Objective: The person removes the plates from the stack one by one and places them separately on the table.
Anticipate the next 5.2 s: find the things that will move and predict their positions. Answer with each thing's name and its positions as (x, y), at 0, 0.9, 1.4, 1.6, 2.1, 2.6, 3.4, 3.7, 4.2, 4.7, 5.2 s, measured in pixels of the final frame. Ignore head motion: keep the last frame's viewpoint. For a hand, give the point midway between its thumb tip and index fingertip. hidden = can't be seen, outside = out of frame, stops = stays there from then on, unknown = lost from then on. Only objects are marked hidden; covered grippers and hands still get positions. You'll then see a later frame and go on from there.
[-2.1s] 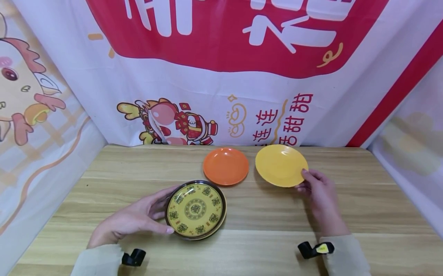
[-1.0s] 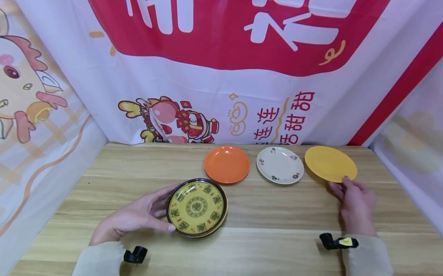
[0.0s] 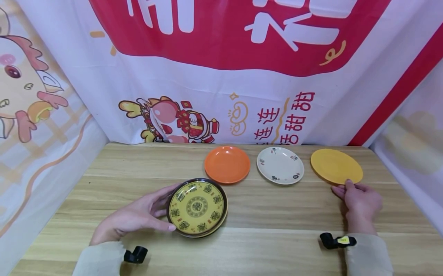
right hand: (344, 179) (342, 182) (334, 169) (307, 163) (270, 170) (242, 185) (228, 195) (224, 197) (220, 201) stops

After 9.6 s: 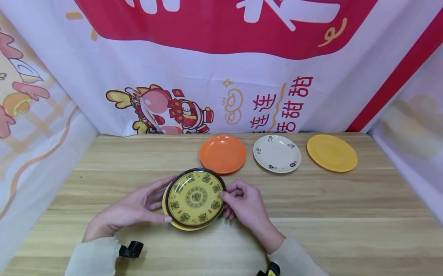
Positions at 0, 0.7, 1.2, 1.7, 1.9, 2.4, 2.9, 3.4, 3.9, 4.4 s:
patterned yellow plate with brown rim: (196, 197) (199, 193) (199, 192) (221, 185) (233, 186) (256, 194) (259, 199) stops
right hand: (218, 193) (220, 189) (220, 189) (242, 184) (255, 185) (277, 195) (278, 199) (278, 204) stops

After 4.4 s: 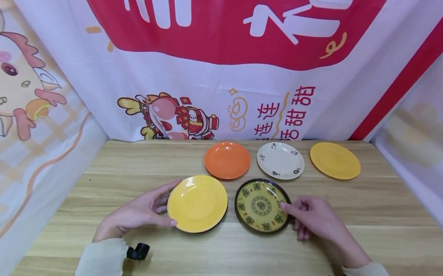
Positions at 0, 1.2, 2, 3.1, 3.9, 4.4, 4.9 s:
right hand: (282, 211) (224, 197) (220, 201) unknown

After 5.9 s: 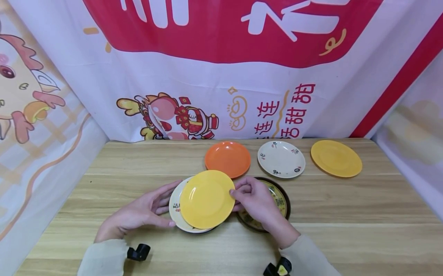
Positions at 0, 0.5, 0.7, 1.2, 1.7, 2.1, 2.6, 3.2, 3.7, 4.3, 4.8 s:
yellow plate: (208, 199) (209, 195) (215, 192) (240, 193) (268, 196) (287, 196) (314, 198) (328, 203) (328, 205) stops
right hand: (227, 189) (230, 186) (237, 185) (263, 189) (289, 194) (308, 197) (336, 203) (348, 205) (351, 210) (351, 212) (357, 207)

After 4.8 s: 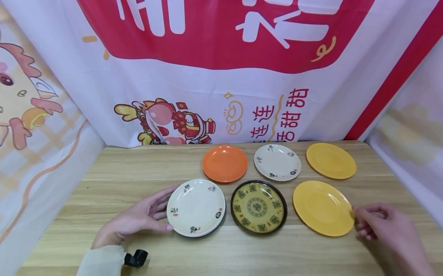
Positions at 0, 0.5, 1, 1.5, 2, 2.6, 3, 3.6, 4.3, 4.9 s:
right hand: (352, 208) (288, 190) (232, 197) (218, 200) (217, 202) (219, 203) (219, 203) (220, 202) (219, 198) (221, 196)

